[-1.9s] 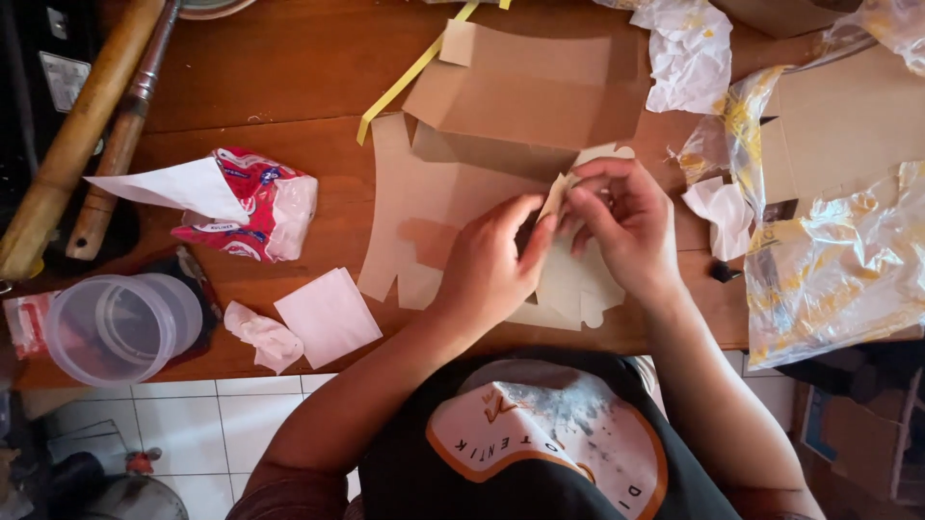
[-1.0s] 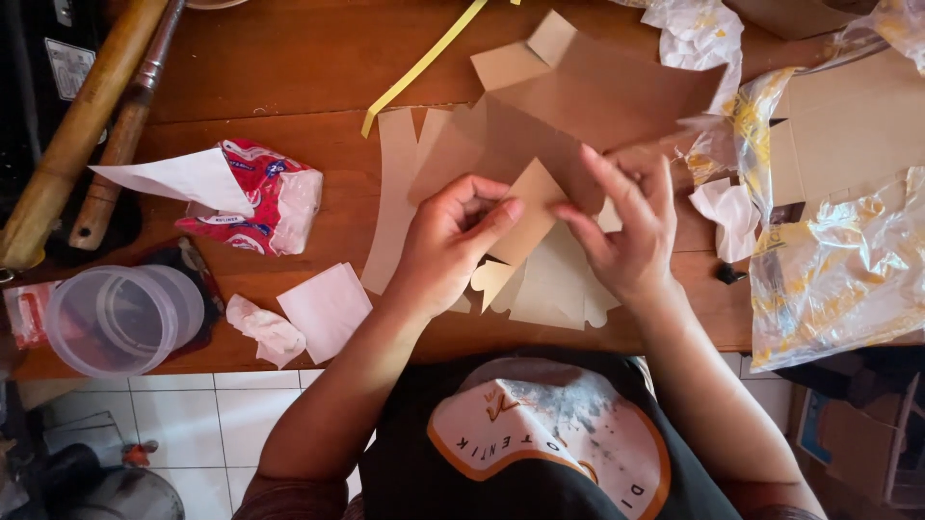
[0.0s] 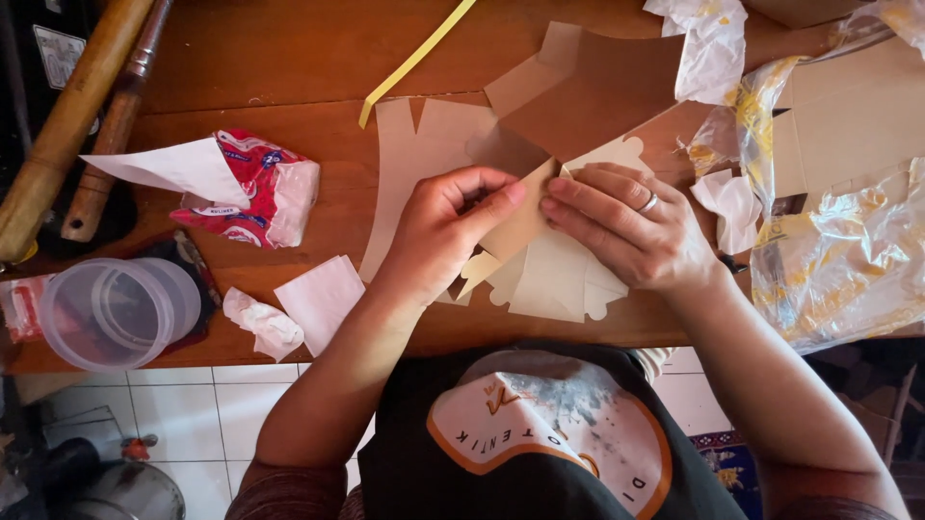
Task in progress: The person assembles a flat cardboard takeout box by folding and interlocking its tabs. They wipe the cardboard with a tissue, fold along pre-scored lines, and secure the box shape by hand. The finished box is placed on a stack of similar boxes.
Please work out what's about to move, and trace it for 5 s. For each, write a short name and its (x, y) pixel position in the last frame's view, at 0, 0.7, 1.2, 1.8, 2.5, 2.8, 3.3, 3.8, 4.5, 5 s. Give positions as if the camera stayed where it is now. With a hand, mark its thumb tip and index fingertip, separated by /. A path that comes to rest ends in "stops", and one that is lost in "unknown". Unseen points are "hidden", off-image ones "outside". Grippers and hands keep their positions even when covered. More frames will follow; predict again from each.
brown cardboard takeout box: (556, 147) (542, 150) (541, 153) (549, 142) (484, 168) (491, 176) (488, 178) (494, 173) (582, 148) (551, 169)
left hand: (518, 191)/(528, 192) (521, 197)/(533, 185) (527, 205)/(540, 189) (537, 182)/(544, 170) (566, 214)/(568, 193) (564, 211)/(565, 243) (560, 217)/(570, 197) (566, 215)/(562, 221) (577, 226)/(573, 174) (633, 217)/(639, 211)
right hand: (555, 214)/(552, 208) (576, 220)/(559, 208) (541, 230)/(543, 226) (550, 202)/(548, 206) (586, 245)/(596, 230) (601, 221)/(608, 208) (590, 210)/(626, 194) (600, 232)/(591, 210) (654, 191)/(674, 175) (667, 200)/(672, 192)

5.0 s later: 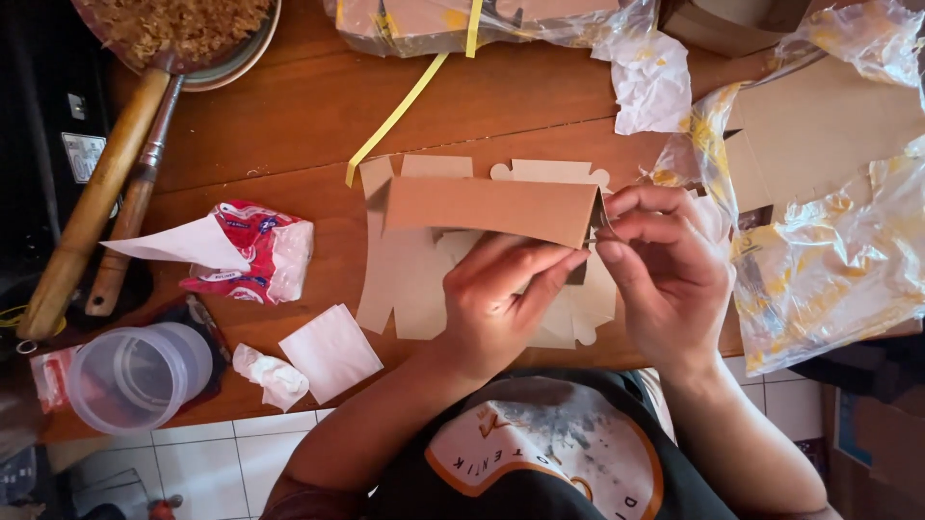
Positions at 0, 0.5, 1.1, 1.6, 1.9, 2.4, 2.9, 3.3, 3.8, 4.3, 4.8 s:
brown cardboard takeout box: (499, 220) (493, 212) (479, 244) (474, 245) (468, 229) (514, 188) (537, 224) (533, 223) (536, 208) (535, 198) (536, 198)
left hand: (576, 257)/(578, 251) (564, 261)/(552, 246) (557, 273)/(550, 254) (565, 273)/(560, 260) (549, 270)/(551, 247) (549, 261)/(578, 222) (464, 218)/(423, 169) (469, 209)/(477, 187) (488, 219)/(492, 188) (505, 221)/(503, 207) (511, 225)/(505, 212)
right hand: (606, 238)/(610, 230) (575, 252)/(590, 239) (583, 283)/(591, 266) (583, 269)/(589, 261) (569, 269)/(580, 260) (588, 214)/(611, 228) (653, 174)/(658, 209) (590, 235)/(572, 241) (545, 222)/(559, 216) (525, 230)/(547, 217) (528, 234)/(552, 215)

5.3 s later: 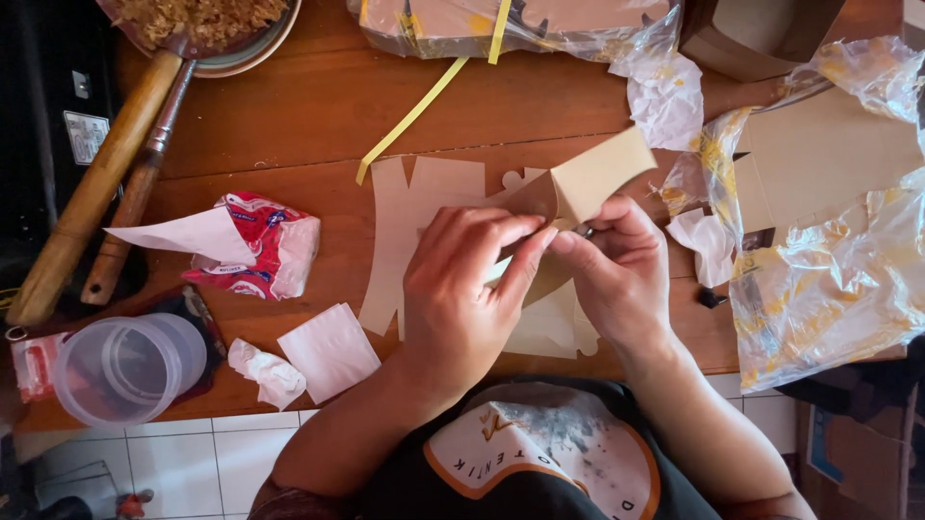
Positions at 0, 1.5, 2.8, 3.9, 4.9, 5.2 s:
brown cardboard takeout box: (567, 205) (553, 263) (509, 240) (500, 233) (534, 177) (525, 173)
left hand: (547, 230)/(536, 222) (484, 208)/(497, 157) (524, 276)/(485, 282) (530, 225)/(527, 226) (558, 216)/(538, 200) (536, 203)/(520, 185)
right hand: (558, 243)/(585, 220) (524, 232)/(511, 197) (596, 289)/(587, 246) (573, 240)/(561, 234) (521, 277)/(596, 196) (566, 256)/(596, 184)

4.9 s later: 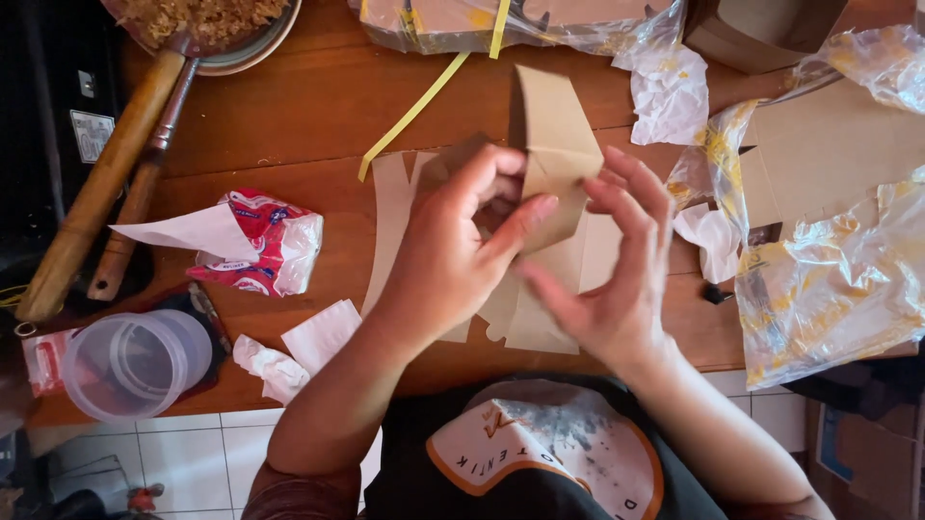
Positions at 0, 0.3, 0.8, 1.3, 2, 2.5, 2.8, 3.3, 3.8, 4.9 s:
brown cardboard takeout box: (532, 166) (523, 162) (543, 165) (531, 177) (658, 193) (559, 248) stops
left hand: (557, 206)/(536, 190) (533, 191)/(519, 174) (560, 226)/(552, 174) (563, 240)/(559, 199) (585, 316)/(601, 309) (465, 226)/(470, 182) (470, 193)/(482, 156) (503, 206)/(515, 159) (509, 207)/(510, 173) (518, 189)/(524, 142)
right hand: (521, 268)/(595, 185) (566, 248)/(596, 174) (601, 234)/(607, 220) (589, 206)/(622, 199) (760, 189)/(726, 162) (619, 244)/(632, 205) (652, 202)/(644, 173) (606, 199)/(597, 167) (601, 200)/(595, 164) (592, 191)/(588, 150)

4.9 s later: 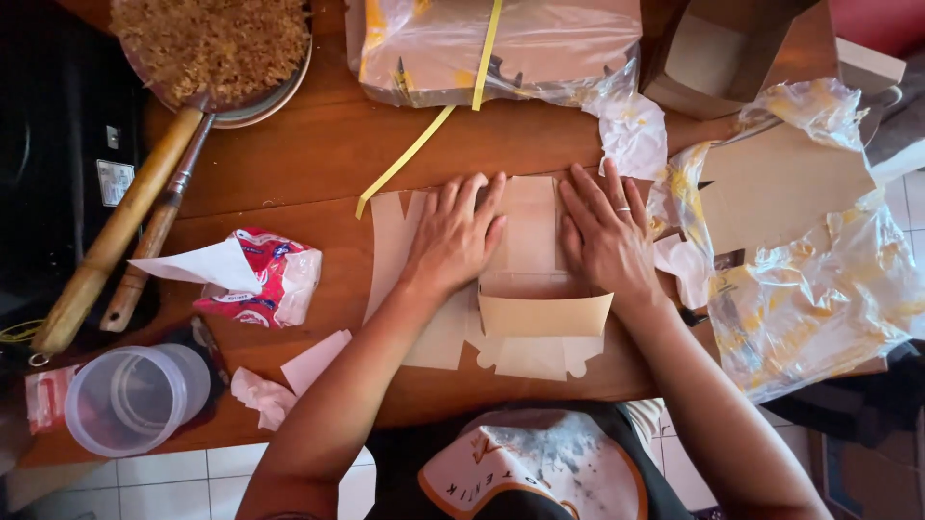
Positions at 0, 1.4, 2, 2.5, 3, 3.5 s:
brown cardboard takeout box: (538, 267) (539, 242) (529, 81) outside outside outside
left hand: (500, 220)/(504, 179) (482, 266)/(470, 251) (466, 86)/(451, 72) outside outside outside
right hand: (567, 221)/(561, 184) (594, 274)/(590, 261) (592, 80)/(607, 64) outside outside outside

